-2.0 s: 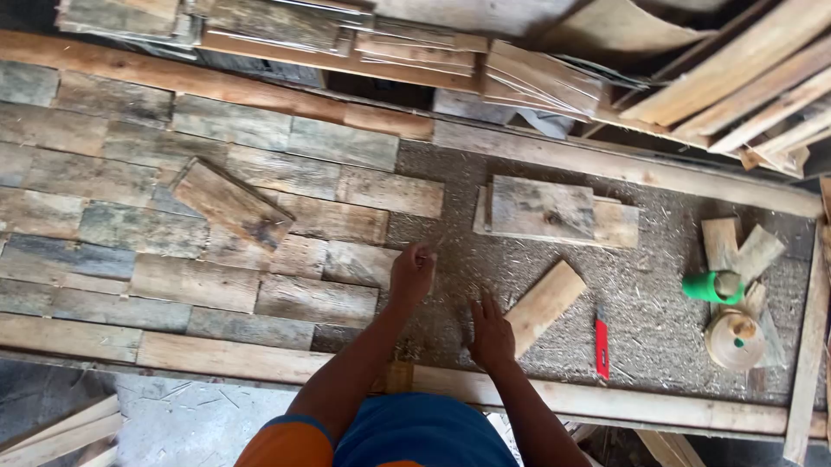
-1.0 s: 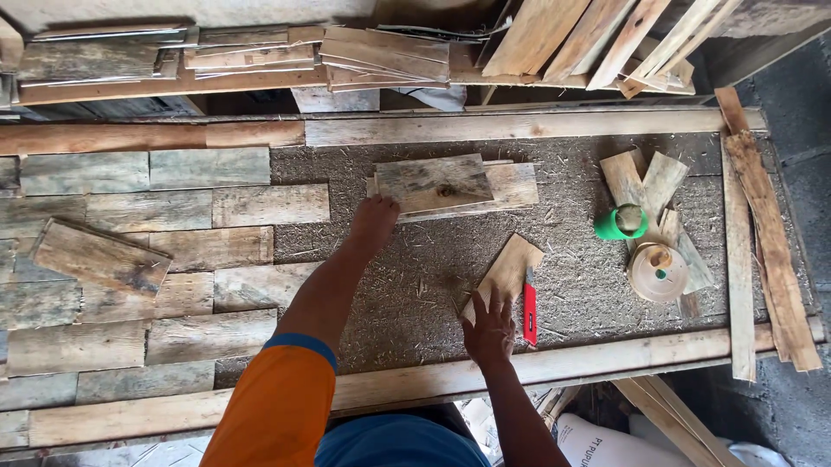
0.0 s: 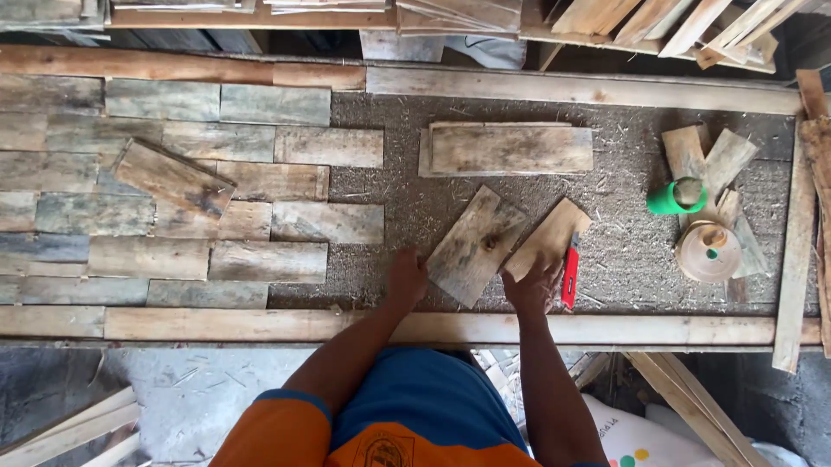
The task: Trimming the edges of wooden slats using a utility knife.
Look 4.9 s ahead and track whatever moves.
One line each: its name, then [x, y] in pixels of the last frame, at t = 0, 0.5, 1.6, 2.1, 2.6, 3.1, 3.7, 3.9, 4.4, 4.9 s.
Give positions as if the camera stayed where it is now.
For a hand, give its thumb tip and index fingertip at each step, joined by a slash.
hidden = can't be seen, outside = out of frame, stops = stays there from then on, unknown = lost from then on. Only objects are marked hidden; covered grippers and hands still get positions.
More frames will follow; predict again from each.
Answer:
wide grey-stained slat with a knot: [476, 245] [482, 243] [432, 232] [447, 257] [444, 241] [441, 224] [443, 225] stops
narrow light tan slat: [549, 239] [545, 227] [527, 228] [538, 222] [557, 222] [467, 249] [453, 252] stops
left hand: [424, 263]/[414, 246] [427, 270]/[422, 260] [439, 289]/[428, 280] [392, 246]/[408, 234] [382, 232]/[388, 230] [393, 271]/[394, 267] [402, 266]/[398, 268] stops
right hand: [500, 274]/[542, 248] [504, 270]/[559, 244] [510, 274]/[561, 247] [553, 250]/[573, 246] [616, 244]/[619, 239] [522, 233]/[531, 228] [499, 234]/[508, 230] [510, 239]/[513, 230] [507, 251]/[511, 251] [502, 250]/[512, 251]

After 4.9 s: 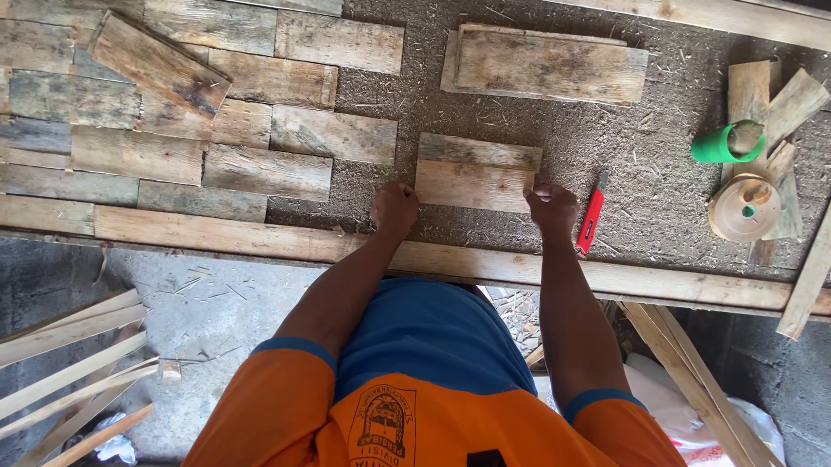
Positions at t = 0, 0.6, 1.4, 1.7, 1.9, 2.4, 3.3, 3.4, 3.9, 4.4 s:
wide grey-stained slat with a knot: [479, 153] [480, 152] [480, 154] [480, 155] [481, 154] [485, 148] [537, 151] [538, 151] [525, 164] [510, 152]
narrow light tan slat: [474, 187] [475, 186] [475, 187] [476, 189] [477, 188] [477, 183] [489, 171] [490, 170] [488, 167] [477, 164]
left hand: [413, 197]/[410, 197] [412, 186]/[414, 184] [416, 186]/[413, 188] [412, 187]/[413, 187] [415, 191]/[413, 187] [429, 181]/[422, 173] [487, 115]/[485, 109] [486, 110]/[481, 96] [468, 177]/[465, 173] [453, 175]/[457, 172]
right hand: [526, 191]/[536, 193] [528, 193]/[537, 194] [528, 195]/[536, 194] [527, 196]/[536, 196] [528, 195]/[538, 197] [528, 191]/[550, 181] [515, 193]/[520, 164] [514, 193]/[519, 168] [504, 186]/[529, 167] [477, 213]/[493, 180]

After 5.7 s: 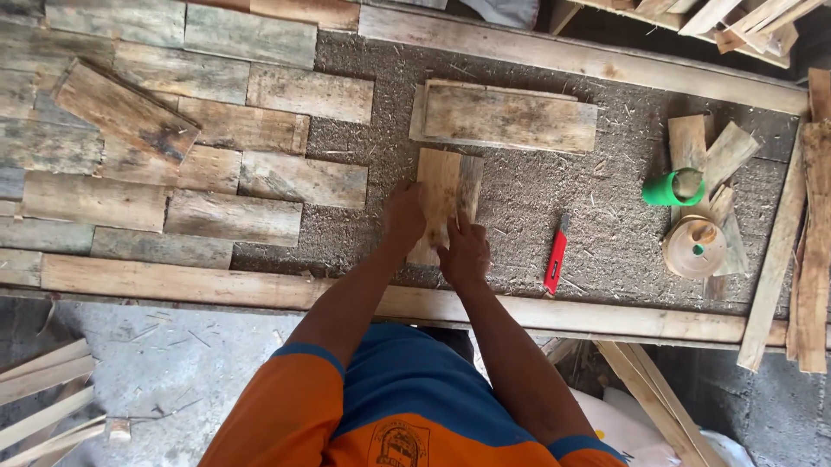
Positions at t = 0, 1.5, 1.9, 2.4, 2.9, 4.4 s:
red utility knife: [556, 258] [556, 258] [556, 258] [556, 258] [556, 241] [457, 172]
left hand: [413, 206]/[419, 183] [419, 162]/[421, 140] [425, 165]/[424, 147] [432, 224]/[432, 210] [433, 216]/[432, 201] [432, 223]/[448, 190]
right hand: [435, 249]/[452, 219] [432, 250]/[452, 218] [435, 252]/[454, 219] [436, 250]/[453, 213] [546, 241]/[573, 242] [455, 185]/[464, 173]

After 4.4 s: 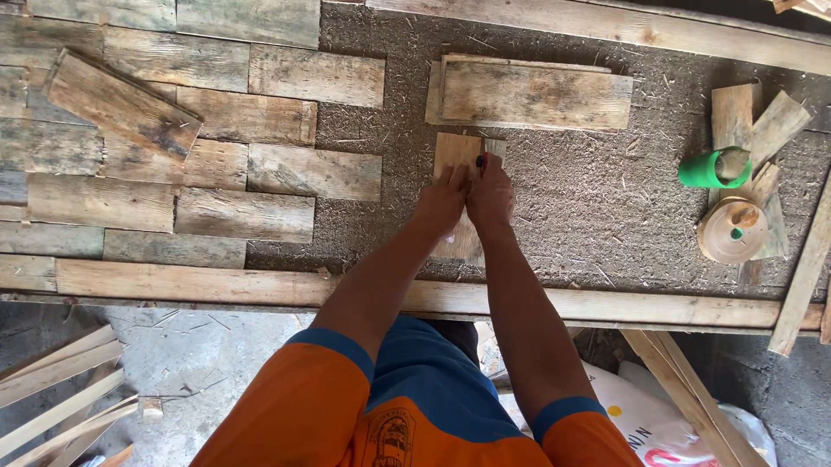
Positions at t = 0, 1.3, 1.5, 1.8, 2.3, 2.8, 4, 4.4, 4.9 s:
red utility knife: [482, 161] [478, 178] [476, 185] [477, 192] [475, 212] [475, 227] [475, 210] [474, 219] [473, 230]
left hand: [452, 209]/[469, 173] [450, 210]/[467, 175] [449, 219]/[468, 176] [451, 219]/[468, 176] [447, 237]/[469, 180] stops
right hand: [477, 169]/[487, 155] [480, 191]/[481, 176] [478, 199]/[479, 181] [479, 206]/[481, 185] [477, 224]/[477, 205] [478, 241]/[480, 218] [477, 219]/[475, 203] [475, 230]/[474, 213] [474, 242]/[474, 222]

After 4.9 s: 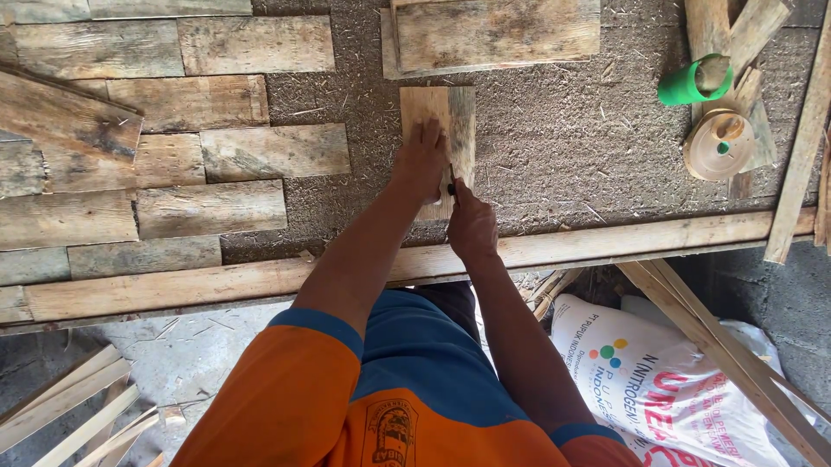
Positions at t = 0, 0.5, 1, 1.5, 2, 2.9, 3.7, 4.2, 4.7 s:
red utility knife: [452, 188] [452, 195] [452, 200] [454, 216] [453, 227] [455, 229] [463, 239] [451, 114] [449, 107]
left hand: [432, 199]/[439, 129] [433, 196]/[439, 127] [432, 191]/[439, 127] [440, 183]/[440, 126] [435, 177]/[441, 127] [435, 187]/[440, 124] [436, 188]/[440, 126] [441, 200]/[441, 122] [440, 202]/[440, 124]
right hand: [457, 201]/[454, 180] [456, 211]/[456, 188] [455, 216]/[454, 193] [459, 233]/[458, 209] [459, 237]/[458, 218] [459, 249]/[459, 224] [471, 251]/[467, 229] [454, 125]/[459, 106] [451, 118]/[455, 96]

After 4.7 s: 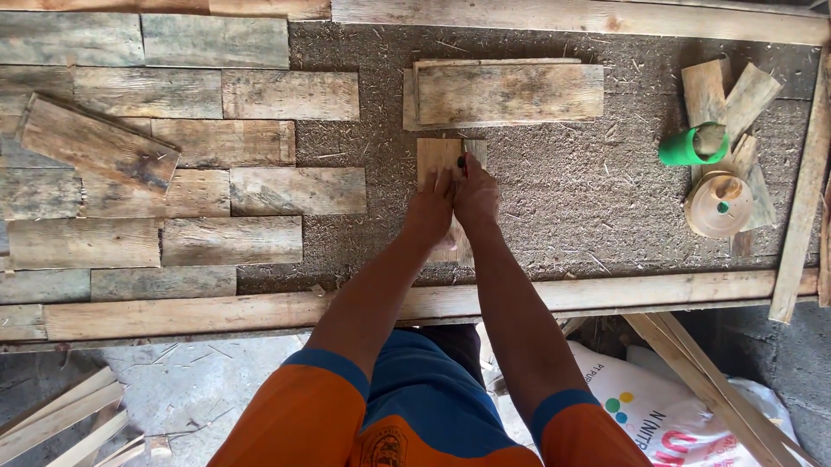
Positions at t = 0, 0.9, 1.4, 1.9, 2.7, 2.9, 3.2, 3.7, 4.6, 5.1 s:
red utility knife: [462, 162] [460, 205] [462, 244] [464, 263] [465, 299] [478, 251] [469, 170] [462, 161] [462, 210] [464, 239]
right hand: [463, 172]/[468, 152] [465, 218]/[461, 202] [468, 259]/[467, 235] [468, 280]/[469, 255] [471, 309]/[467, 289] [476, 256]/[476, 241] [470, 180]/[474, 158] [464, 173]/[468, 155] [469, 225]/[461, 207] [467, 252]/[463, 232]

